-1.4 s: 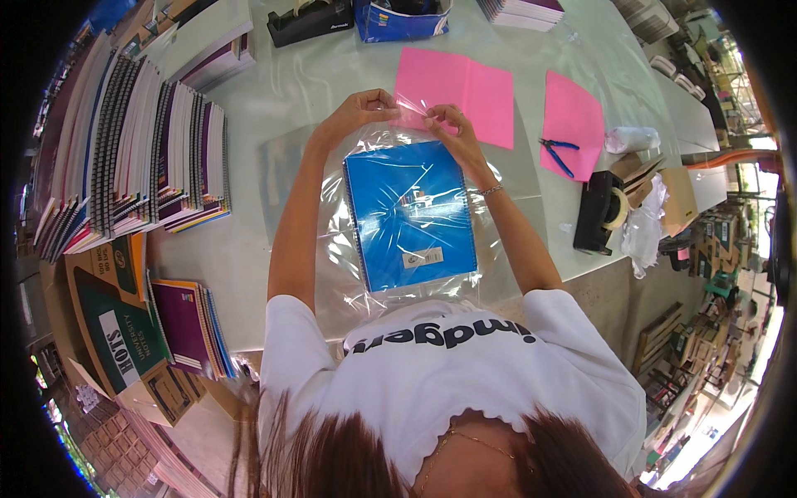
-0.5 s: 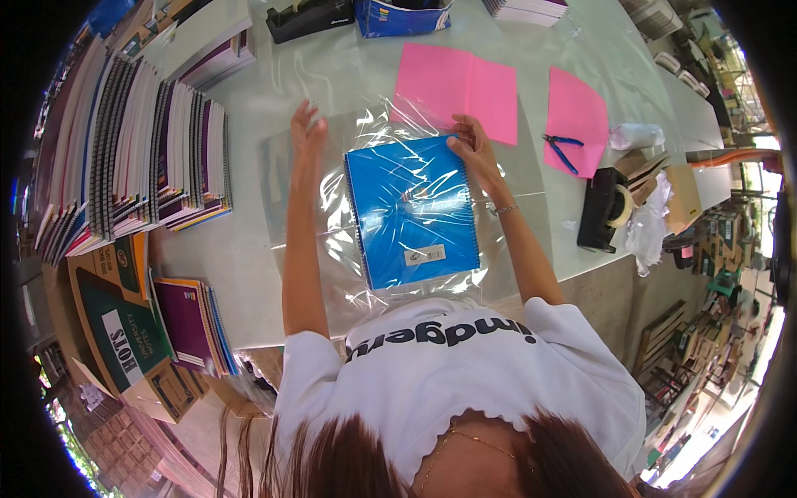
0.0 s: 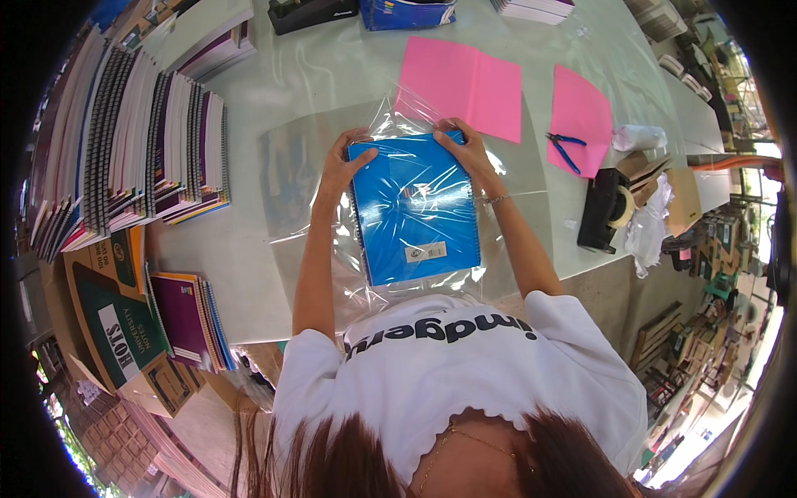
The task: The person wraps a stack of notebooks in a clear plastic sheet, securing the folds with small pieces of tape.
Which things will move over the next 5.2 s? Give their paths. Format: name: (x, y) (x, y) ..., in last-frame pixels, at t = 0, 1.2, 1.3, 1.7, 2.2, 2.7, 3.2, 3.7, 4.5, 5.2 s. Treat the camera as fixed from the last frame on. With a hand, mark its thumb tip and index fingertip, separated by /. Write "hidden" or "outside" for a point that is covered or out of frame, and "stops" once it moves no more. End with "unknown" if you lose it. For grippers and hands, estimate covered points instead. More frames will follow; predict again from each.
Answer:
small piece of clear tape: hidden hidden hidden hidden hidden hidden hidden hidden (601, 250) (451, 160)
left hand: (377, 148)/(366, 128) (394, 127)/(392, 118) (424, 139)/(420, 124) (446, 146)/(428, 132) (434, 145)/(417, 130) (399, 142)/(381, 131) (399, 144)/(397, 139) (392, 143)/(398, 135) (380, 161)/(401, 139) (390, 176)/(408, 148)
right hand: (439, 135)/(444, 125) (429, 131)/(430, 126) (429, 130)/(431, 124) (397, 111)/(407, 103) (399, 109)/(401, 108) (404, 121)/(404, 117) (423, 134)/(418, 124) (502, 151)/(505, 137) (610, 248)/(604, 247) (467, 164)/(464, 167)

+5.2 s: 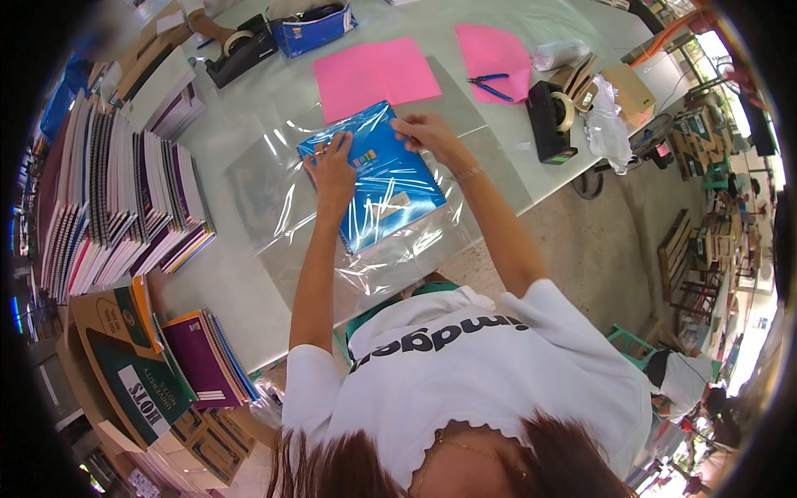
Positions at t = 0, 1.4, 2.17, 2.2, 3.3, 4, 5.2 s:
left hand: (341, 163)/(348, 133) (390, 275)/(391, 260) (373, 294)/(360, 295) (377, 297)/(365, 297) (361, 265)/(364, 215) (374, 241)/(347, 212) (378, 262)/(391, 235)
right hand: (398, 122)/(400, 129) (446, 237)/(429, 219) (462, 241)/(454, 221) (464, 244)/(456, 225) (442, 219)/(401, 192) (426, 216)/(403, 194) (428, 244)/(409, 232)

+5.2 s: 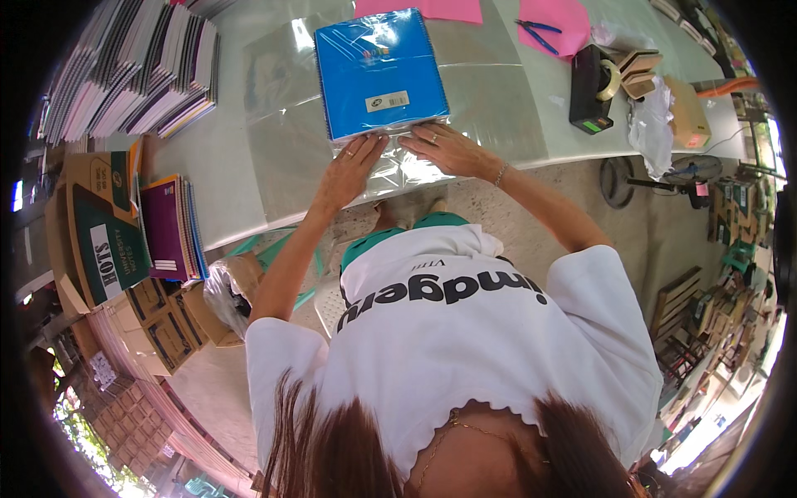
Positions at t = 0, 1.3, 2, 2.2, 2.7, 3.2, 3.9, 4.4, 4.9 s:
clear plastic wrapping sheet: (384, 95) (381, 90) (381, 81) (379, 80) (382, 73) (382, 80) (381, 75) stops
small piece of clear tape: hidden hidden hidden hidden hidden hidden (590, 145) (393, 92) (393, 99)
left hand: (364, 164)/(385, 138) (369, 151)/(366, 141) (381, 133)/(378, 122) (378, 135)/(377, 127) (382, 119)/(374, 120) (379, 110)/(373, 113) (374, 109)/(362, 113) (378, 105)/(340, 78) (383, 115)/(369, 89)
right hand: (422, 161)/(404, 140) (398, 132)/(393, 126) (408, 130)/(407, 115) (410, 127)/(411, 120) (417, 109)/(417, 98) (608, 112)/(607, 120) (583, 143)/(584, 148) (395, 88)/(399, 85) (398, 99)/(405, 96)

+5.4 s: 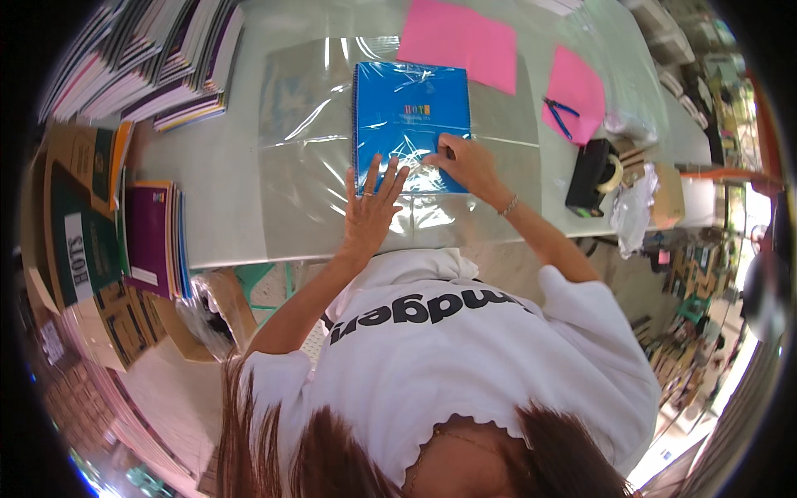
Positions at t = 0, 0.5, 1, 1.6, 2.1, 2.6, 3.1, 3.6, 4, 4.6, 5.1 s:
notebook bundle with blue and purple covers: (412, 126) (411, 130) (411, 134) (123, 242) (130, 269) (152, 244) (118, 282) stops
clear plastic wrapping sheet: (412, 128) (410, 138) (401, 148) (106, 272) (111, 294) (141, 256) (118, 282) stops
green spiral notebook: hidden hidden (125, 228) (125, 228) (125, 228) (125, 228) (132, 212) (109, 242) (214, 186) (145, 223) (95, 258)
orange spiral notebook: (121, 149) (121, 149) (121, 149) (121, 149) (120, 159) (125, 151) (116, 166) (105, 175) (105, 171) (74, 225) (74, 225)
left hand: (399, 209)/(405, 170) (398, 204)/(373, 190) (397, 188)/(402, 185) (198, 216)/(185, 206) (146, 190)/(115, 179) (137, 170)/(128, 160) (117, 226)/(113, 219) (116, 175)/(113, 166) (137, 157)/(131, 137) (113, 213)/(109, 203) (131, 305)/(135, 291)
right hand: (425, 166)/(447, 159) (422, 48)/(417, 48) (427, 62)/(414, 54) (161, 172)/(127, 153) (202, 233)/(172, 240) (228, 257)/(209, 257) (135, 208)/(143, 195) (103, 212)/(104, 191) (240, 149)/(248, 117) (144, 191)/(155, 154) (111, 236)/(110, 213)

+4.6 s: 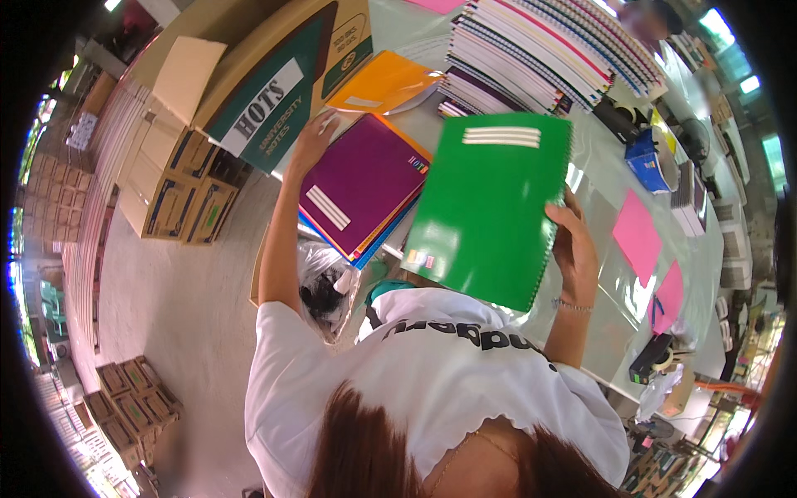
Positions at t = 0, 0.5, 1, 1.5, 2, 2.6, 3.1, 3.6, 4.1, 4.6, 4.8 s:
green spiral notebook: (488, 205) (340, 149) (365, 191) (356, 196) (344, 199) (437, 115) (320, 180) (286, 196) (286, 196) (335, 136) hidden
purple spiral notebook: (362, 182) (362, 182) (362, 182) (362, 182) (291, 207) (303, 209) (190, 340) (252, 318) (321, 199) (336, 197) (337, 191)
stack of assorted colored notebooks: (385, 219) (385, 219) (385, 219) (385, 219) (385, 219) (385, 219) (385, 219) (385, 219) (385, 219) (379, 196) (380, 191)
left hand: (331, 122)/(325, 107) (251, 212)/(259, 202) (290, 189)/(292, 186) (289, 203)/(288, 204) (282, 215)/(282, 215) (251, 224)/(245, 213) (186, 357)/(167, 336) (211, 302)/(205, 266) (227, 150)/(234, 149) (301, 193)/(296, 196) (299, 195)/(306, 201)
right hand: (550, 202)/(542, 174) (420, 165)/(420, 141) (383, 242)/(379, 224) (376, 217)/(370, 211) (375, 213)/(388, 201) (466, 121)/(457, 95) (308, 135)/(292, 121) (298, 251)/(253, 182) (357, 207)/(360, 181) (365, 207)/(393, 201) (367, 194)/(382, 202)

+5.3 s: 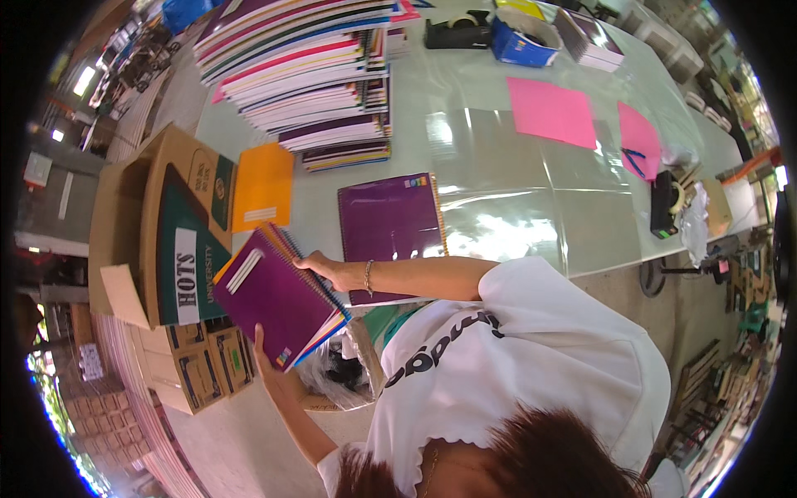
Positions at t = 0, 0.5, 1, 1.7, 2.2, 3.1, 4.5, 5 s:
purple spiral notebook: (274, 299) (266, 315) (470, 338) (577, 279) (599, 169) (570, 157) (561, 191) (547, 174)
stack of assorted colored notebooks: (294, 295) (335, 270) (602, 214) (671, 200) (657, 176) (581, 186) (570, 215) (564, 195)
creased pink paper sheet: (552, 112) (552, 112) (552, 105) (649, 136) stops
left hand: (257, 328)/(265, 318) (304, 272)/(318, 243) (485, 211)/(510, 185) (573, 203)/(591, 180) (543, 206)/(540, 198) (562, 218)/(534, 189) (525, 245)/(518, 232) (512, 230)/(503, 215)
right hand: (289, 264)/(295, 273) (435, 161)/(421, 135) (560, 137)/(553, 121) (646, 146)/(644, 132) (674, 211)/(685, 232) (595, 213)/(593, 194) (595, 231)/(590, 216) (606, 223)/(609, 179)

